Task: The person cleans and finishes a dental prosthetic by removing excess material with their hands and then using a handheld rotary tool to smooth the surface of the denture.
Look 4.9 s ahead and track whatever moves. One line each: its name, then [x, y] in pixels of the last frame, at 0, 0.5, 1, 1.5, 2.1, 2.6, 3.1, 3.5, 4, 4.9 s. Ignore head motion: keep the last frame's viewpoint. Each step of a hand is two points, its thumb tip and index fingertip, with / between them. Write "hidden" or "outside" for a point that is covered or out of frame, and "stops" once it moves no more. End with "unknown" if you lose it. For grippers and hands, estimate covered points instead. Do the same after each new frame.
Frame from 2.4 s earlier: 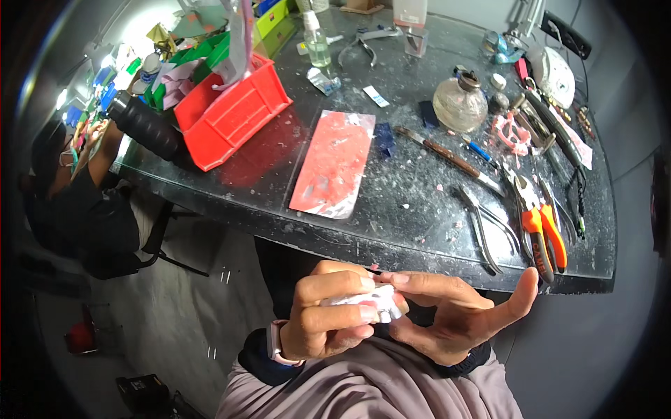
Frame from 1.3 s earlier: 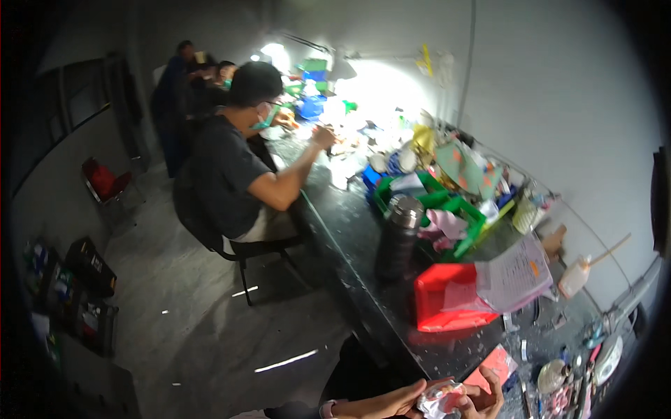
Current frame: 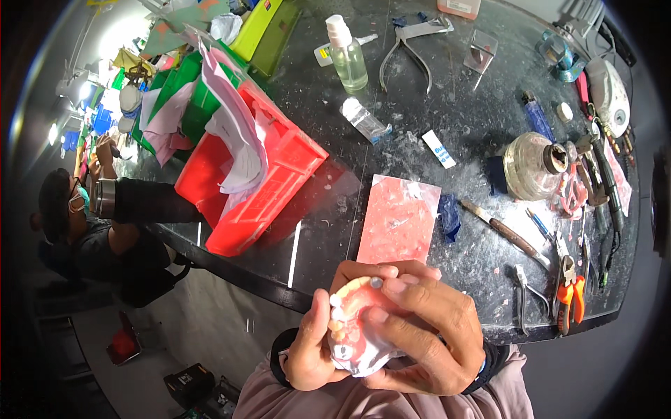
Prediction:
white dental cast with pink denture: [360, 327] [357, 333] [354, 341] [352, 342] [357, 340] [364, 335] [356, 332] [345, 323] [362, 325] [360, 300]
left hand: [302, 285]/[391, 271] [278, 317]/[373, 283] [275, 339]/[365, 285] [275, 343]/[366, 286] [285, 340]/[367, 285] [271, 295]/[381, 287] [265, 273]/[390, 293] [303, 265]/[390, 299] [364, 288]/[392, 294] [335, 254]/[368, 279]
right hand: [345, 370]/[379, 312] [349, 369]/[379, 331] [349, 373]/[364, 337] [356, 370]/[375, 328] [346, 373]/[377, 337] [357, 396]/[438, 345] [372, 368]/[444, 335] [373, 322]/[409, 288] [386, 313]/[434, 272] [377, 307]/[384, 278]

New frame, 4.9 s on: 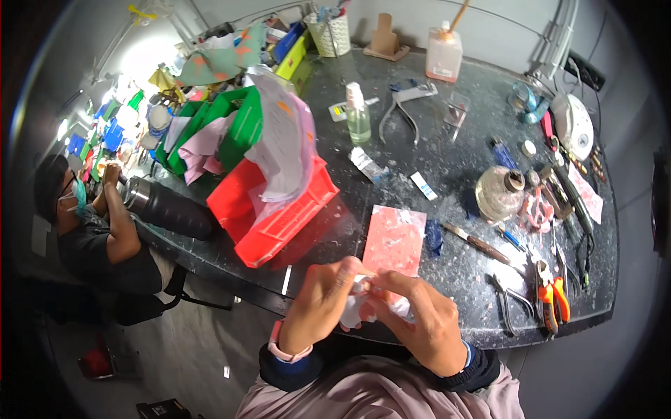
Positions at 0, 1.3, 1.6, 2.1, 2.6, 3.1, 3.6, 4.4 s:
white dental cast with pink denture: [365, 301] [366, 255] stops
steel pliers with curved handles: [507, 300] [507, 300] [500, 298] [545, 323] [442, 371] [436, 375] [435, 375] [431, 381]
small bent wire clasp: hidden hidden [427, 355] [435, 367] [443, 377] [430, 382] [428, 381] hidden
left hand: [348, 255]/[369, 288] [396, 343]/[406, 336] [415, 360]/[418, 351] [423, 374]/[425, 368] [431, 384]/[434, 376] [429, 383]/[433, 379] [419, 379]/[430, 377] [409, 381]/[429, 381]
right hand: [379, 308]/[386, 275] [490, 313]/[508, 309] [506, 317]/[516, 311] [557, 311]/[535, 316] [433, 380]/[444, 364] [433, 382]/[439, 366] [432, 383]/[436, 367] [425, 388]/[432, 372]

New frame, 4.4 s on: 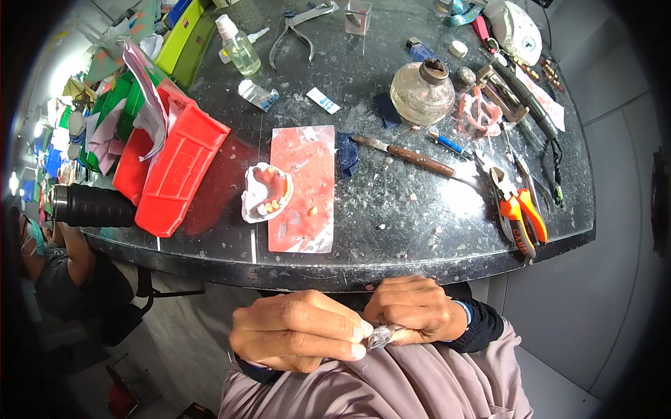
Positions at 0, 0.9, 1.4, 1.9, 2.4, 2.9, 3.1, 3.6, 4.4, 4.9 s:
white dental cast with pink denture: [267, 193] [267, 193] [267, 193] [267, 193] [267, 193] [267, 193] [267, 193] [267, 193] [312, 245] [300, 259]
steel pliers with curved handles: [381, 335] [416, 322] [374, 329] [379, 330] [371, 328] [437, 206] [442, 207] stops
small bent wire clasp: hidden [351, 333] [355, 340] hidden hidden hidden hidden [335, 280] hidden hidden
left hand: [340, 343]/[358, 345] [341, 328]/[331, 333] [353, 345]/[338, 340] [347, 319]/[347, 334] [332, 314]/[336, 330] [320, 318]/[328, 311] [321, 327]/[329, 321] [278, 228]/[241, 150] [334, 281]/[271, 230] [330, 271]/[310, 264]
right hand: [374, 345]/[381, 323] [405, 343]/[418, 310] [365, 340]/[371, 316] [365, 334]/[381, 321] [361, 334]/[369, 315] [421, 266]/[427, 244] [355, 332]/[339, 313] [339, 299]/[340, 272] [340, 271]/[377, 213] [333, 282]/[379, 245]

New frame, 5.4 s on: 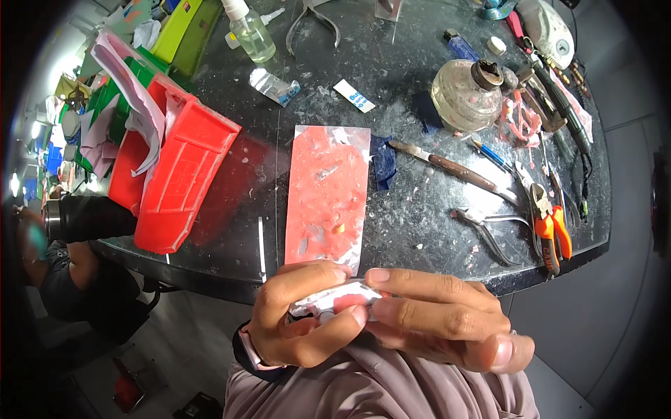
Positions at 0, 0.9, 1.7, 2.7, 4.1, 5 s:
white dental cast with pink denture: [338, 301] [355, 295] [353, 290] [350, 305] [310, 245] [310, 245]
slim steel pointed pliers: [554, 180] [554, 180] [554, 180] [554, 180] [554, 180] [451, 367]
small bent wire clasp: hidden hidden hidden hidden [362, 369] [416, 395]
left hand: [364, 308]/[367, 315] [374, 312]/[344, 294] [381, 301]/[343, 261] [392, 341]/[335, 278] [367, 364]/[359, 357] [409, 399]/[417, 392]
right hand: [372, 330]/[453, 319] [370, 311]/[552, 289] [373, 290]/[572, 242] [365, 337]/[401, 284] [558, 235]/[569, 234] [468, 361]/[484, 342]

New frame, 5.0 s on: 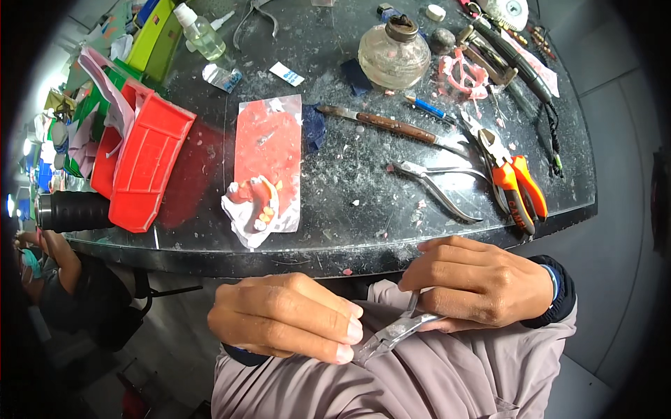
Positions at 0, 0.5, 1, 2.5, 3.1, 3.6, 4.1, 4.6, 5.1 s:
white dental cast with pink denture: [252, 209] [252, 209] [252, 209] [252, 209] [248, 219] [237, 254] [247, 262] [250, 255] [248, 248]
slim steel pointed pliers: [398, 330] [387, 337] [384, 332] [378, 198] stops
small bent wire clasp: [355, 358] [346, 363] [342, 357] hidden [311, 242] hidden hidden hidden hidden
left hand: [339, 359]/[341, 348] [315, 356]/[324, 353] [344, 349]/[329, 335] [300, 300]/[295, 303] [297, 255]/[247, 184] [313, 283]/[282, 267] [300, 284]/[292, 280] [309, 271]/[292, 275] [323, 274]/[294, 265]
right hand: [424, 325]/[438, 303] [410, 332]/[420, 308] [417, 318]/[428, 299] [339, 316]/[319, 310] [309, 265]/[313, 237] [299, 292]/[318, 234] [318, 300]/[325, 262] [296, 298]/[316, 284] [294, 278]/[344, 234]

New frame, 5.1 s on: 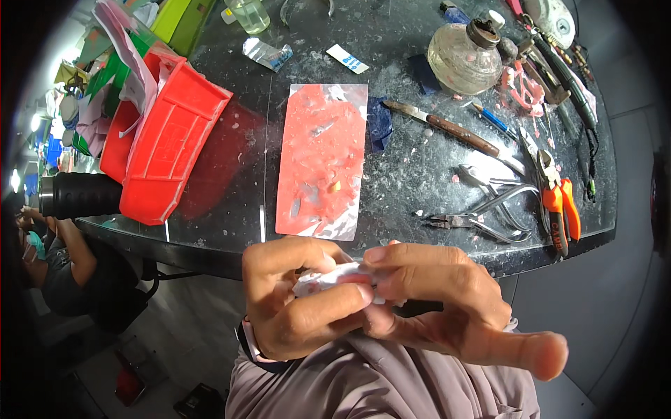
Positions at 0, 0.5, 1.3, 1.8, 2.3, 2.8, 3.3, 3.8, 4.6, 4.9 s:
white dental cast with pink denture: [341, 282] [348, 271] [346, 290] [343, 285] [334, 292] [330, 275] [339, 266] [340, 261] [342, 268] [347, 258]
small bent wire clasp: hidden hidden hidden hidden [378, 303] [384, 286] hidden hidden hidden hidden
left hand: [383, 291]/[368, 288] [388, 290]/[369, 274] [378, 332]/[324, 248] [364, 309]/[327, 284] [366, 291]/[310, 304] [360, 275]/[318, 291] [370, 274]/[337, 281] [375, 263]/[341, 271] [376, 278]/[337, 278] [370, 277]/[349, 265]
right hand: [355, 297]/[513, 282] [359, 292]/[418, 211] [346, 333]/[608, 233] [358, 334]/[615, 275] [348, 312]/[595, 290] [363, 286]/[511, 239] [364, 280]/[522, 244] [359, 280]/[540, 264] [339, 268]/[546, 308] [345, 281]/[459, 234]

